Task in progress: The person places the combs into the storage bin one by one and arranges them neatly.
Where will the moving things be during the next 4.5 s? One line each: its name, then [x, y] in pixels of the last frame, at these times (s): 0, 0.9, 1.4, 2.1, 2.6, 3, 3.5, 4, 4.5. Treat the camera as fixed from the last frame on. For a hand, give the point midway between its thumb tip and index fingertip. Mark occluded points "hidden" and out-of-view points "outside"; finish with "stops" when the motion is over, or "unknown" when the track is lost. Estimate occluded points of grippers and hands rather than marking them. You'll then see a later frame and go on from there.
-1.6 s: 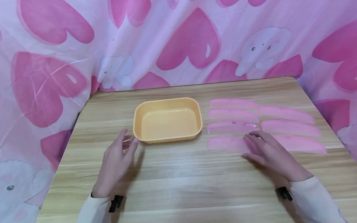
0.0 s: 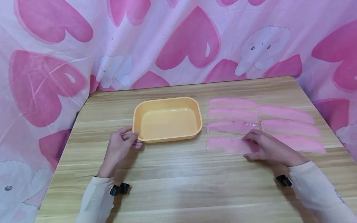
pink plastic comb: [234, 146] [238, 134] [234, 123] [203, 111] [181, 112] [172, 116] [170, 123] [172, 126] [171, 127]
right hand: [245, 150] [253, 139] [249, 126] [216, 112] [195, 113] [185, 115] [180, 122] [180, 126] [181, 128]

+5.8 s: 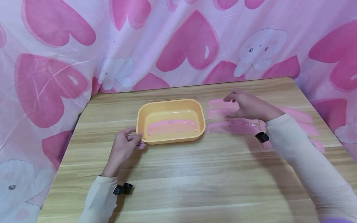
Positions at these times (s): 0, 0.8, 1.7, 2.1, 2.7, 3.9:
pink comb with flower print: [233, 128] hidden [232, 128] [232, 128] [232, 128] [227, 111]

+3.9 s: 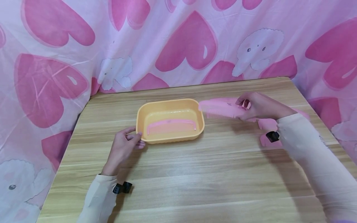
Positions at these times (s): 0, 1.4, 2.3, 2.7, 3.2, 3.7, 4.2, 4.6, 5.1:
pink comb with flower print: [225, 110] [173, 114] [172, 125] stops
right hand: [239, 113] [185, 115] [181, 126] [181, 126] [181, 117] [205, 102] [231, 104] [239, 108] [238, 114]

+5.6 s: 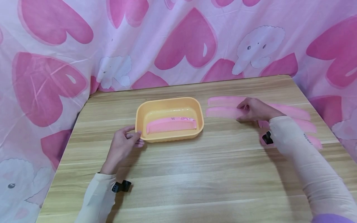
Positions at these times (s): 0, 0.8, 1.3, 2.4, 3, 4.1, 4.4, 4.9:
pink plastic comb: [230, 113] [229, 114] [228, 105] [200, 100] [177, 108] [171, 123] stops
right hand: [238, 114] [238, 116] [239, 109] [213, 103] [191, 110] [181, 123] stops

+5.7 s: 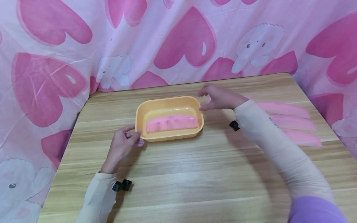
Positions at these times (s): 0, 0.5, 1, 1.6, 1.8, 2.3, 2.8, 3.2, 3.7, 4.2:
pink plastic comb: [230, 99] [230, 99] [230, 99] [230, 99] [230, 99] [228, 100] [228, 103] [228, 103] [226, 101] [218, 96]
right hand: [200, 104] [223, 102] [237, 102] [238, 101] [238, 102] [238, 104] [239, 108] [239, 109] [238, 107] [232, 101]

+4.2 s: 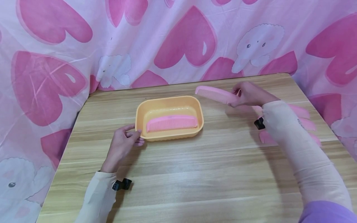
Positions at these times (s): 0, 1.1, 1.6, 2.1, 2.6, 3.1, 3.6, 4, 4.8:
pink plastic comb: [219, 95] [175, 107] [168, 116] [171, 121] stops
right hand: [233, 101] [190, 108] [182, 116] [182, 122] [181, 122] [185, 113] [215, 106] [249, 110] [298, 132]

